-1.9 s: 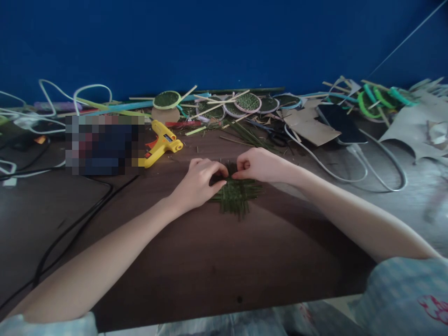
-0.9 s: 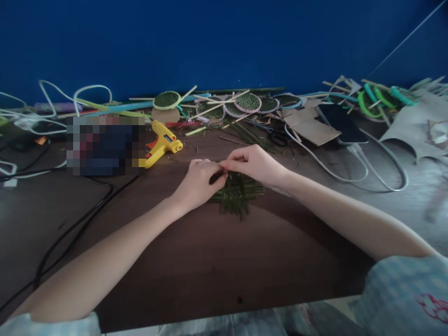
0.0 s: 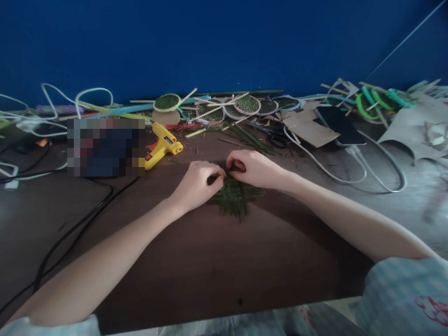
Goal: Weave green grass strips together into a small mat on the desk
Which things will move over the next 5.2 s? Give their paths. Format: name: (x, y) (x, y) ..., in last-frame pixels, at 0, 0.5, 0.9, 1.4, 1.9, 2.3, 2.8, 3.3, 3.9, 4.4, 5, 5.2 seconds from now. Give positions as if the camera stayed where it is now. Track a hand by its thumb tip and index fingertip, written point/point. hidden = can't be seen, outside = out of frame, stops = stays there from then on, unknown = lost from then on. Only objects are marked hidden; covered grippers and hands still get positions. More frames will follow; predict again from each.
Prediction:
left hand: (221, 178)/(224, 184) (220, 177)/(225, 182) (222, 176)/(225, 181) (222, 176)/(224, 181) (222, 183)/(228, 180) (218, 180)/(224, 177) (220, 179)/(226, 180) (224, 182)/(228, 179) (231, 178)/(227, 179) (227, 173)/(227, 179) stops
right hand: (236, 174)/(230, 170) (232, 173)/(233, 171) (235, 175)/(239, 176) (233, 181)/(234, 181) (229, 158)/(237, 166) (234, 176)/(240, 174) (235, 176)/(240, 174) (240, 178)/(242, 174) (231, 169)/(229, 164) (236, 167)/(235, 163) (236, 170)/(234, 168) (236, 172)/(235, 171)

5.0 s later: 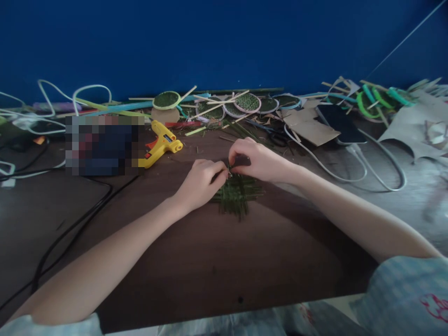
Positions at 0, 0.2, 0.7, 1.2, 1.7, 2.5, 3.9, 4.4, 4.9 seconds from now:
left hand: (226, 172)/(226, 179) (227, 172)/(224, 180) (227, 180)/(230, 180) (225, 179)/(231, 178) (224, 178)/(234, 178) (218, 184)/(232, 183) (224, 183)/(235, 176) (224, 184)/(234, 176) (231, 188)/(234, 176)
right hand: (236, 169)/(234, 167) (236, 171)/(236, 170) (233, 169)/(236, 170) (237, 174)/(251, 177) (240, 176)/(249, 178) (243, 177)/(249, 177) (236, 159)/(232, 162) (246, 175)/(240, 171) (246, 175)/(241, 171)

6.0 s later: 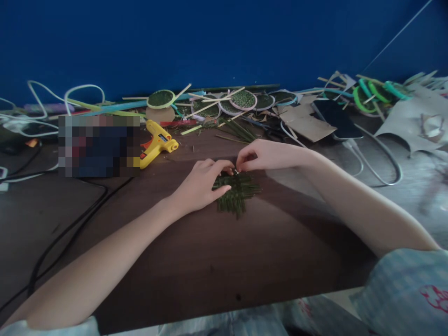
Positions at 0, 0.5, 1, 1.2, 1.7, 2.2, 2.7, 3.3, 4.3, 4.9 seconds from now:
bunch of loose green grass strips: (242, 132) (242, 132) (242, 132) (242, 132) (242, 132) (242, 132) (242, 132) (242, 132) (242, 130) (249, 123)
left hand: (228, 186)/(231, 173) (229, 187)/(236, 177) (229, 186)/(233, 176) (229, 187)/(232, 175) (229, 186)/(235, 178) (231, 192)/(235, 178) (233, 196)/(234, 178) (220, 188)/(234, 191) (222, 190)/(236, 192) (198, 140)/(203, 136)
right hand: (243, 170)/(240, 174) (239, 165)/(241, 175) (239, 173)/(248, 174) (240, 174)/(248, 174) (240, 175)/(245, 170) (240, 175)/(244, 170) (240, 175)/(243, 170) (244, 142)/(245, 145) (251, 138)/(254, 137) (256, 129)/(259, 128)

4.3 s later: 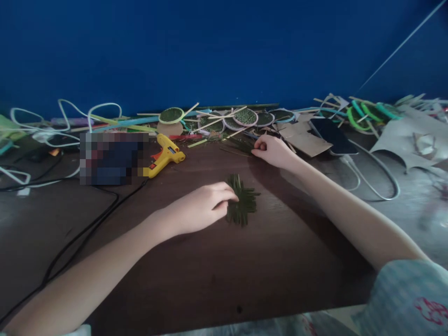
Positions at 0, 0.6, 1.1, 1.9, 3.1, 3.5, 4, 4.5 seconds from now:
thin green grass strip: hidden hidden (231, 147) (224, 140) (236, 158) stops
bunch of loose green grass strips: (245, 146) (252, 139) (243, 149) stops
left hand: (226, 200)/(239, 203) (205, 154)/(210, 149) (214, 145)/(215, 148) (199, 140)/(200, 145) (224, 189)/(220, 178) (224, 189)/(221, 179) (224, 189)/(219, 178) (224, 190)/(223, 179)
right hand: (253, 152)/(256, 151) (258, 144)/(261, 143) (248, 153)/(252, 152) (258, 140)/(251, 139) (245, 162)/(244, 163) stops

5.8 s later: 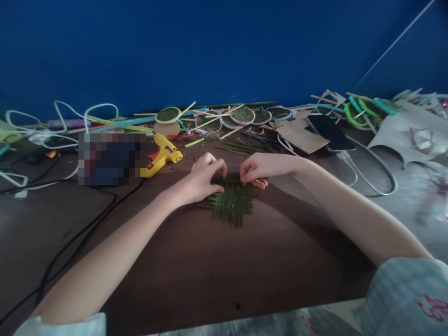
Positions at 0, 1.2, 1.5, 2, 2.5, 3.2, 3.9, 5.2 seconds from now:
left hand: (222, 188)/(222, 178) (222, 195)/(218, 186) (222, 194)/(220, 185) (223, 195)/(221, 187) (220, 191)/(221, 184) (226, 188)/(223, 186) (221, 184)/(222, 186) (220, 186)/(221, 189)
right hand: (245, 183)/(247, 185) (242, 189)/(251, 191) (240, 186)/(252, 189) (241, 187)/(253, 189) (241, 187)/(253, 188) (230, 179)/(237, 185) (231, 178)/(227, 175) (229, 185)/(229, 182)

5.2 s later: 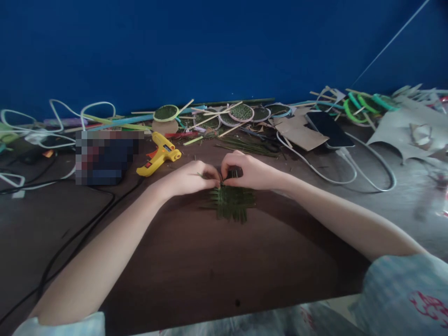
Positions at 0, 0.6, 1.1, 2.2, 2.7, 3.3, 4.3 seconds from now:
left hand: (218, 184)/(220, 187) (219, 184)/(222, 185) (219, 186)/(223, 185) (221, 181)/(225, 181) (229, 182)/(226, 185) (224, 180)/(224, 185) (223, 186)/(224, 186)
right hand: (227, 183)/(227, 180) (226, 187)/(226, 184) (233, 153)/(235, 157) (239, 186)/(252, 185) (226, 168)/(230, 177) (236, 179)/(231, 172) (230, 183)/(229, 180)

